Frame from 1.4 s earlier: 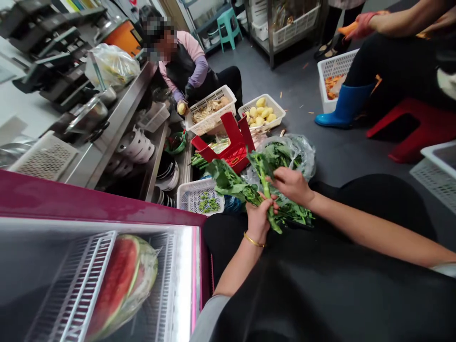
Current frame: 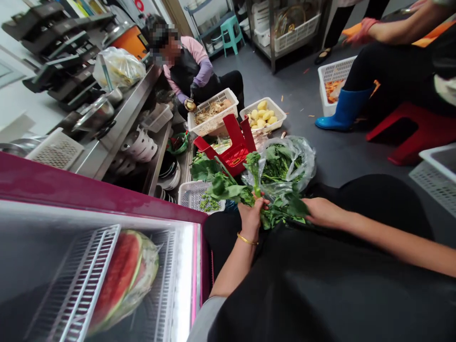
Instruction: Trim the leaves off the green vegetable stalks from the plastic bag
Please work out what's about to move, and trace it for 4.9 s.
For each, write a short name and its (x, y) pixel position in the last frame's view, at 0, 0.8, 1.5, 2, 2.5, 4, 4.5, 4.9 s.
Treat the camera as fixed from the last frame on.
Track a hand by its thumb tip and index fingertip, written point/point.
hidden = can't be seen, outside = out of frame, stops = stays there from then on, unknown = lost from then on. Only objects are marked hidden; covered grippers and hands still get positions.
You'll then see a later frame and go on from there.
bunch of leafy green stalks: (246, 188) (266, 195) (266, 199) (264, 199) (272, 184) (261, 188) (266, 195) (256, 194)
left hand: (265, 196)/(263, 196) (274, 212)/(276, 206) (276, 212)/(277, 207) (280, 209)/(277, 208) (281, 213)/(276, 209) (270, 195)/(269, 197) (273, 199)/(276, 204) (265, 194)/(262, 198)
right hand: (300, 220)/(302, 220) (281, 179)/(274, 181) (285, 183)/(278, 188) (275, 192)/(279, 199) (354, 150)/(340, 155) (272, 191)/(277, 201) (272, 182)/(273, 187) (294, 220)/(304, 222)

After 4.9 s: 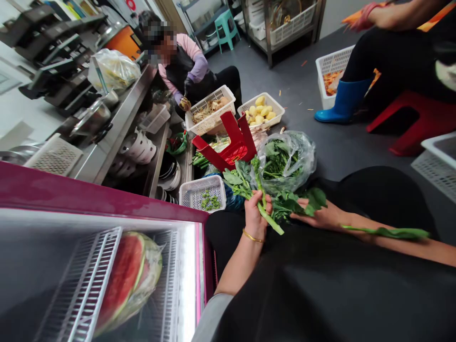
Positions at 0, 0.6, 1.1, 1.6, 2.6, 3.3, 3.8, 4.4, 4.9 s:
bunch of leafy green stalks: (254, 191) (252, 188) (264, 198) (262, 191) (281, 180) (266, 181) (272, 192) (265, 192) (270, 194)
left hand: (263, 191)/(260, 195) (270, 192)/(266, 197) (273, 199)/(274, 205) (278, 196)/(275, 201) (286, 199)/(288, 204) (272, 194)/(270, 198) (268, 191)/(280, 197) (270, 189)/(275, 198) (272, 193)/(283, 206)
right hand: (294, 216)/(303, 217) (279, 210)/(291, 212) (281, 184)/(275, 178) (280, 199)/(289, 202) (360, 142)/(340, 158) (279, 181)/(281, 187) (285, 181)/(282, 183) (289, 194)/(296, 192) (277, 185)/(272, 184)

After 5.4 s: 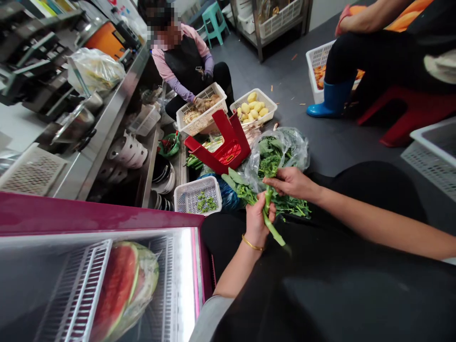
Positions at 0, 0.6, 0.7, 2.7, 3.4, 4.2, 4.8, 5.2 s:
bunch of leafy green stalks: (259, 199) (255, 196) (253, 200) (283, 181) (258, 181) (250, 194) (257, 196) (259, 199)
left hand: (264, 191)/(269, 195) (264, 196)/(260, 185) (265, 197)/(262, 187) (295, 204)/(303, 200) (260, 192)/(265, 199) (250, 190)/(254, 193) (255, 190)/(257, 192) (260, 194)/(256, 191)
right hand: (264, 180)/(271, 186) (265, 187)/(272, 192) (267, 194)/(272, 196) (288, 187)/(290, 189) (261, 185)/(269, 186) unknown

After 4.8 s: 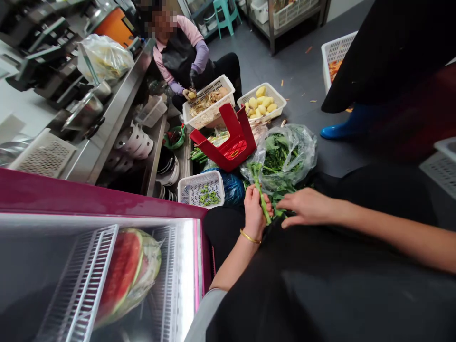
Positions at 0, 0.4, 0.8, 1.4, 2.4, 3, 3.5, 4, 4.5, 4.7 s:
bunch of leafy green stalks: (261, 193) (262, 195) (264, 195) (271, 191) hidden hidden hidden hidden hidden hidden
bunch of leafy green stalks: hidden hidden hidden hidden hidden hidden (268, 148) (267, 138) (246, 169) (256, 167)
clear plastic bag of greens: (284, 157) (284, 157) (284, 157) (284, 157) (282, 148) (274, 139) (272, 147) (281, 151) stops
left hand: (259, 187)/(260, 189) (263, 190)/(260, 188) (262, 188)/(265, 188) (270, 185)/(273, 189) (265, 165)/(257, 157) (247, 142)/(245, 148) (244, 147)/(242, 147) (269, 151)/(264, 141) (266, 177)/(267, 172) (274, 174)/(270, 167)
right hand: (276, 221)/(281, 216) (274, 219)/(283, 221) (271, 216)/(279, 218) (281, 209)/(286, 212) unknown

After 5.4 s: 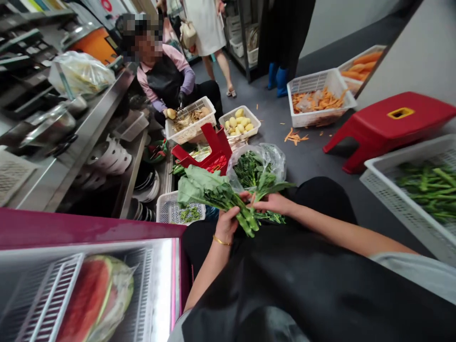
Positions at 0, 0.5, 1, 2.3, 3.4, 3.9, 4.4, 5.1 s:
bunch of leafy green stalks: (222, 197) (211, 202) (213, 201) (224, 202) (232, 203) (234, 203) (237, 205) (238, 201)
left hand: (241, 205)/(242, 197) (213, 209)/(220, 193) (233, 210)/(230, 202) (238, 207)/(236, 204) (239, 212)/(242, 206) (249, 211)/(248, 204) (248, 211)/(250, 207) (244, 216)/(251, 213)
right hand: (253, 206)/(253, 206) (263, 204)/(264, 202) (252, 180)/(255, 179) (229, 185)/(240, 190) (246, 189)/(240, 185) (243, 179)/(249, 180) (256, 198)/(263, 196) (243, 178)/(244, 179)

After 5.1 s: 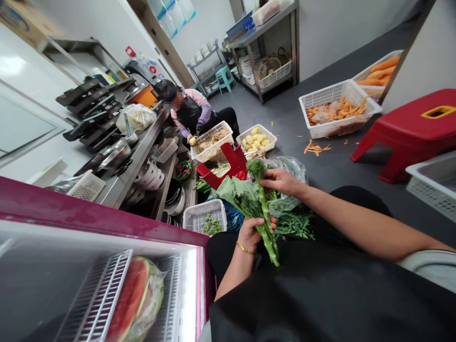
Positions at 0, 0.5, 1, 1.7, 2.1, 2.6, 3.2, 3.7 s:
bunch of leafy green stalks: (256, 206) (257, 207) (253, 205) (263, 202) (262, 200) (267, 199) (254, 211) (259, 197)
left hand: (263, 221)/(271, 219) (265, 220)/(267, 216) (266, 216)/(265, 212) (277, 218)/(272, 211) (274, 222)/(270, 221) (279, 217)/(275, 210) (265, 217)/(265, 217) (269, 207)/(269, 202)
right hand: (259, 184)/(261, 186) (268, 189)/(273, 191) (268, 197)/(272, 201) (275, 176)/(280, 180) (270, 177)/(279, 181) (291, 190)/(293, 193) (253, 174)/(257, 175) (274, 196)/(278, 199)

